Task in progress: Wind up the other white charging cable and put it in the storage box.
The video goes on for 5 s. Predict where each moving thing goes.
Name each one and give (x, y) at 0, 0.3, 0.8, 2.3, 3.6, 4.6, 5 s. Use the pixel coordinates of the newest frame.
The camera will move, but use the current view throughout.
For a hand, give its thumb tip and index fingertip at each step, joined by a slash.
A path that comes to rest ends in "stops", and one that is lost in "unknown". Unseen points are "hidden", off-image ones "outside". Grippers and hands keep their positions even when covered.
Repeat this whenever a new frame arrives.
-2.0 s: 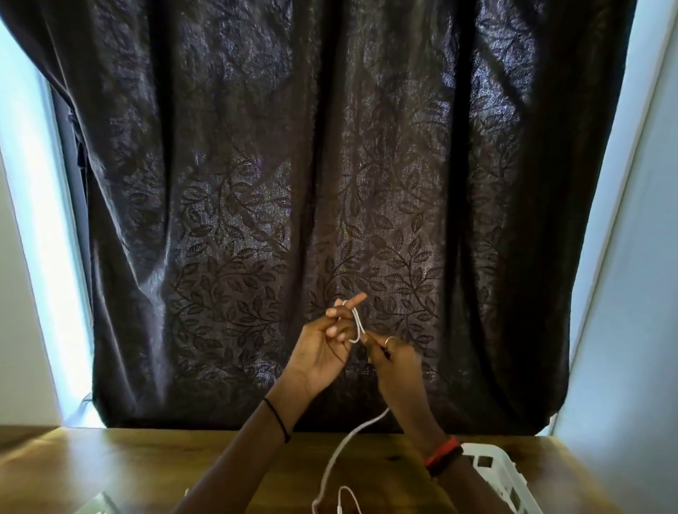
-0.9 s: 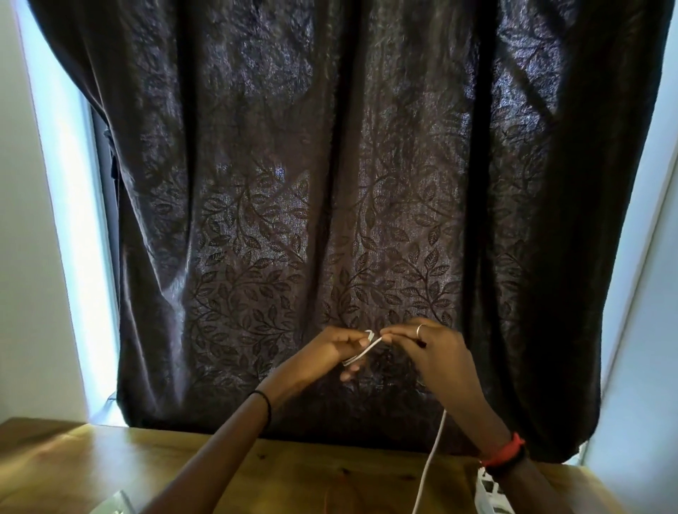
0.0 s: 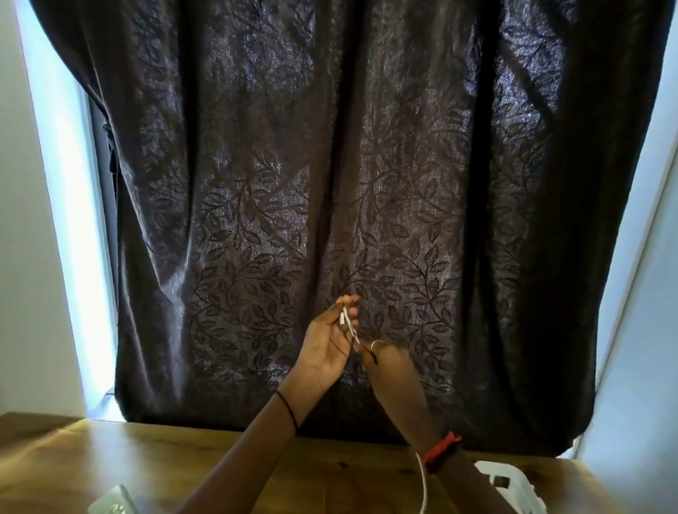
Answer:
white charging cable: (349, 322) (351, 312) (350, 311) (352, 329) (355, 422) (353, 399) (361, 394)
left hand: (347, 300)/(362, 297) (359, 301)/(373, 307) (360, 319)/(359, 322) (366, 341)/(368, 337) (354, 399)/(369, 415) (346, 383)/(359, 385) (353, 377)/(367, 379)
right hand: (359, 341)/(359, 349) (360, 339)/(358, 340) (374, 335)/(371, 336) (352, 385)/(347, 397) (373, 397)/(370, 380) (368, 391)/(375, 379) (368, 388)/(374, 371)

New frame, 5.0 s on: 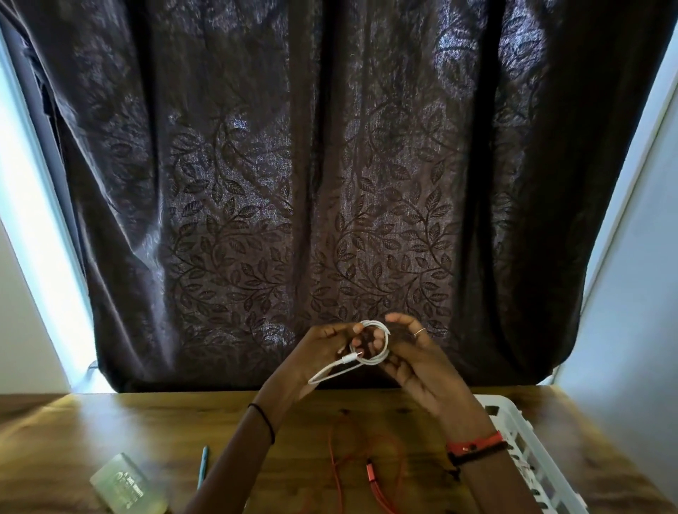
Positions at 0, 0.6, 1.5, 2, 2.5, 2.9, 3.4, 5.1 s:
white charging cable: (369, 344) (370, 353) (372, 374) (361, 355) (367, 359) (374, 365) (365, 379) (379, 414)
left hand: (358, 328)/(372, 329) (355, 336)/(370, 327) (363, 358)/(374, 357) (353, 337)/(362, 338) (354, 353)/(364, 349) (367, 366)/(376, 358) (353, 378)/(361, 371) (374, 427)/(387, 426)
right hand: (378, 338)/(382, 321) (386, 336)/(376, 335) (400, 372)/(396, 372) (400, 351)/(399, 356) (385, 350)/(389, 351) (387, 361)/(386, 364) (373, 382)/(366, 381) (395, 409)/(397, 412)

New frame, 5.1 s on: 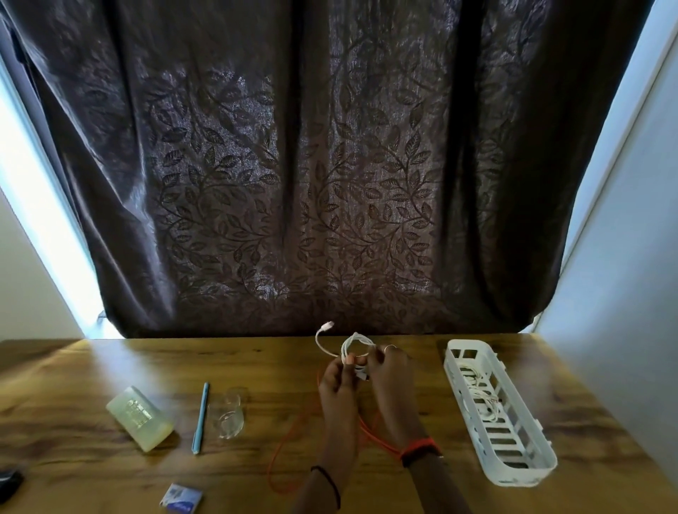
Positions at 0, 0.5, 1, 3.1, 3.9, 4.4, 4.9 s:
white charging cable: (357, 351) (346, 363) (347, 365) (352, 370) (358, 343) (343, 337) (352, 341)
left hand: (351, 360)/(363, 360) (329, 368)/(337, 369) (339, 369)/(344, 375) (350, 363)/(353, 356) (348, 334)/(356, 321) (333, 327)/(334, 318) (343, 341)/(350, 339)

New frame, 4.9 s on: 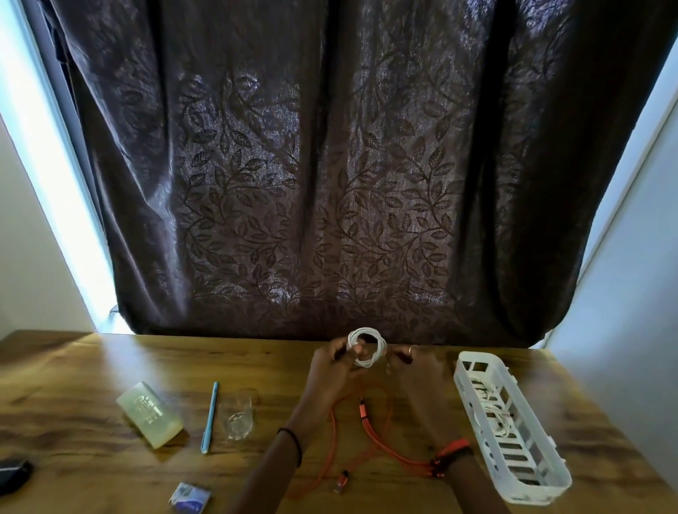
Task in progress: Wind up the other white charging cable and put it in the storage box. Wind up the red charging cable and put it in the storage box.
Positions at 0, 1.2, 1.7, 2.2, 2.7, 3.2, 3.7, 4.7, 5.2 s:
white charging cable: (367, 347) (363, 353) (371, 355) (407, 372) (497, 397) (503, 429) (500, 429) (506, 440) (506, 440)
red multi-head charging cable: (355, 436) (355, 436) (355, 436) (355, 436) (355, 436) (355, 436) (355, 436) (360, 435) (377, 386)
left hand: (359, 346)/(365, 345) (353, 355)/(366, 353) (363, 365)/(368, 369) (411, 375)/(408, 384) (504, 408)/(499, 400) (502, 441)/(491, 431) (505, 440)/(492, 432) (369, 407)/(356, 415) (380, 366)/(376, 356)
right hand: (390, 345)/(392, 345) (362, 362)/(353, 354) (361, 356)/(383, 349) (419, 366)/(425, 356) (519, 389)/(515, 382) (512, 420)/(501, 416) (509, 425)/(492, 412) (395, 407)/(388, 410) (401, 369)/(379, 339)

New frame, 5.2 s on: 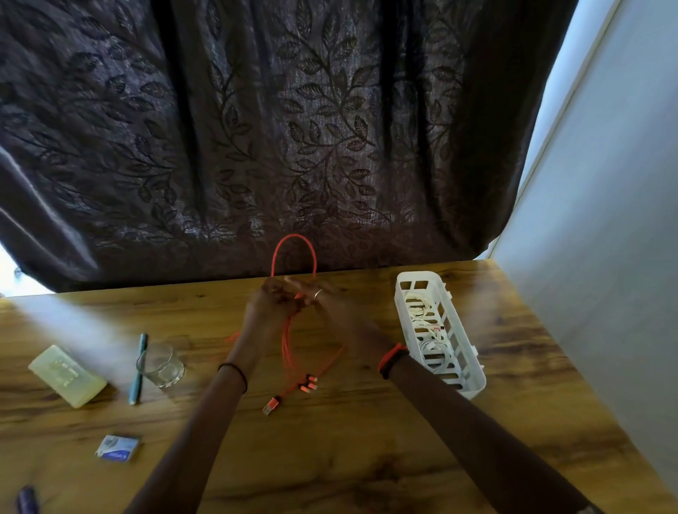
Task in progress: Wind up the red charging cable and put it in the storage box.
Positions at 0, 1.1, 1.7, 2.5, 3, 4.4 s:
red multi-head charging cable: (290, 323) (222, 287) (223, 223) (203, 221) (198, 189) (219, 215)
left hand: (299, 301)/(292, 292) (224, 239)/(254, 252) (226, 226)/(257, 238) (186, 166)/(216, 159) (241, 199)/(251, 173) (206, 188)/(244, 182)
right hand: (319, 302)/(292, 274) (264, 239)/(254, 226) (263, 198)/(259, 204) (241, 257)/(250, 253) (245, 250)/(249, 244) (264, 218)/(261, 222)

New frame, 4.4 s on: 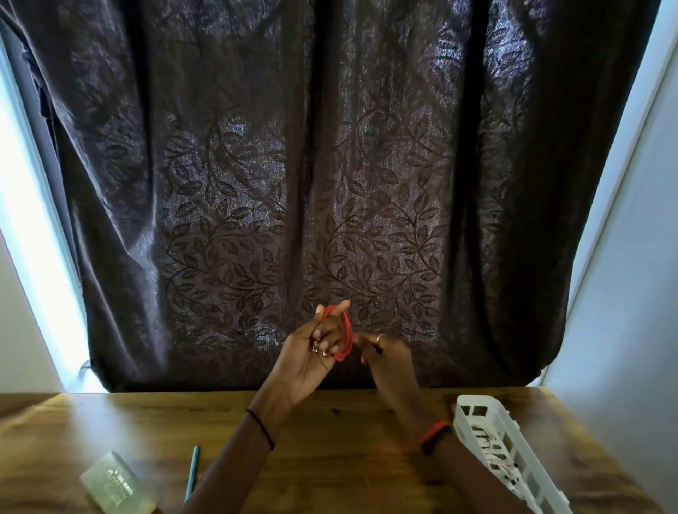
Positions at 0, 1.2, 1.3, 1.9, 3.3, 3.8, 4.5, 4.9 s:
red multi-head charging cable: (339, 332) (348, 326) (345, 328) (349, 316) (368, 312) (356, 313) (345, 290) (346, 284)
left hand: (323, 308)/(350, 304) (343, 322)/(361, 330) (342, 321)/(367, 331) (332, 293)/(361, 287) (368, 304)/(383, 313) (351, 290)/(383, 286) (343, 266)/(357, 256) (363, 289)/(366, 297)
right hand: (359, 335)/(352, 337) (369, 317)/(364, 311) (368, 314)/(359, 306) (367, 316)/(362, 317) (394, 301)/(386, 290) (385, 292)/(379, 280) (363, 336)/(355, 338) (374, 336)/(365, 334)

